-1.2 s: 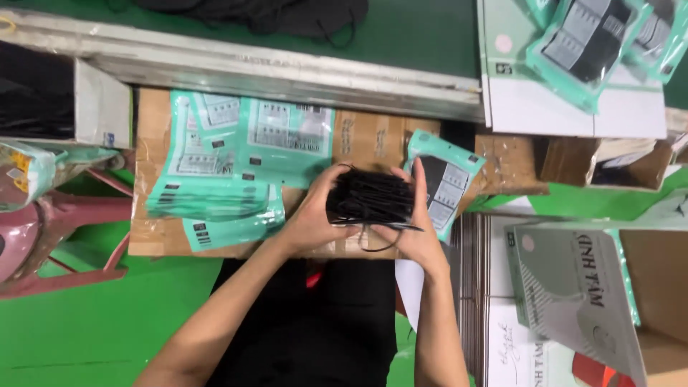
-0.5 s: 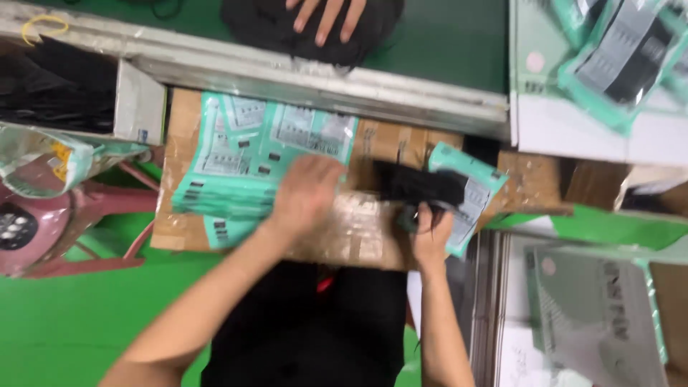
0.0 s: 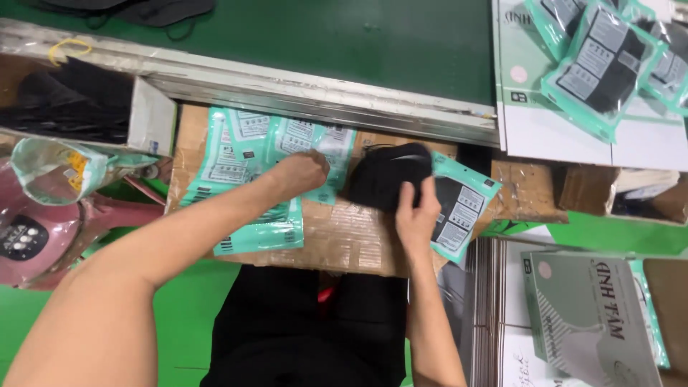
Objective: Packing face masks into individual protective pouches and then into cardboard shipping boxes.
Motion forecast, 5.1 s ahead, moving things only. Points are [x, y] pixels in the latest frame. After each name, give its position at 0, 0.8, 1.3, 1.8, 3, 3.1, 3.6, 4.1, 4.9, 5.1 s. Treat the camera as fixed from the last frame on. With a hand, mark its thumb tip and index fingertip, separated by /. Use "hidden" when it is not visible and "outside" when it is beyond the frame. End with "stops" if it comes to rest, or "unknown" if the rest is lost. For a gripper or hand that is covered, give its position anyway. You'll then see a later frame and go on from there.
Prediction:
stack of black face masks: [389, 176] [352, 213] [365, 215] [384, 165] [374, 261] [375, 270] [405, 277] [411, 273] [426, 271] [429, 255]
teal plastic mask pouch: [310, 156] [321, 161] [354, 166] [359, 165] [392, 254] [391, 263] [418, 269] [425, 264] [440, 262] [438, 244]
left hand: [309, 170]/[313, 165] [336, 177]/[333, 172] [336, 203]/[319, 183] [366, 223]/[363, 215] [369, 218]/[369, 216] [369, 218]/[370, 219] [418, 235]/[419, 229] [424, 232]/[423, 231] [441, 239]/[436, 223] [442, 220]/[435, 202]
right hand: [403, 180]/[414, 165] [363, 203]/[364, 197] [385, 208]/[395, 192] [385, 220]/[382, 216] [458, 244]/[456, 236] [462, 240]/[456, 235] [465, 251]/[460, 245] [465, 255]/[461, 250] [469, 254]/[461, 240] [463, 228]/[461, 214]

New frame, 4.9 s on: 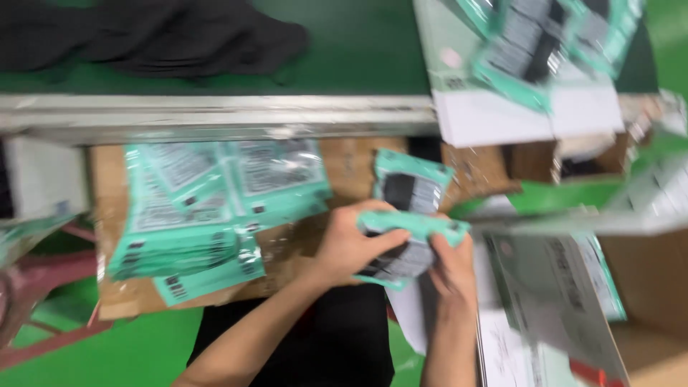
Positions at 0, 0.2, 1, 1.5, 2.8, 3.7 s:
stack of black face masks: [393, 258] [394, 241] [364, 203] stops
teal plastic mask pouch: [406, 246] [404, 227] [377, 206] stops
stack of black face masks: [204, 38] [204, 38] outside [216, 10] [303, 218] [317, 244]
teal plastic mask pouch: [277, 175] [277, 175] [277, 175] [277, 175] [240, 185] [267, 207]
left hand: [401, 230]/[394, 214] [399, 210]/[391, 192] [145, 14]/outside [203, 76]/outside [270, 220]/[273, 211] [291, 265]/[285, 247]
right hand: [433, 237]/[423, 223] [424, 210]/[421, 195] outside [190, 56]/outside [321, 218]/[326, 201] [335, 257]/[355, 230]

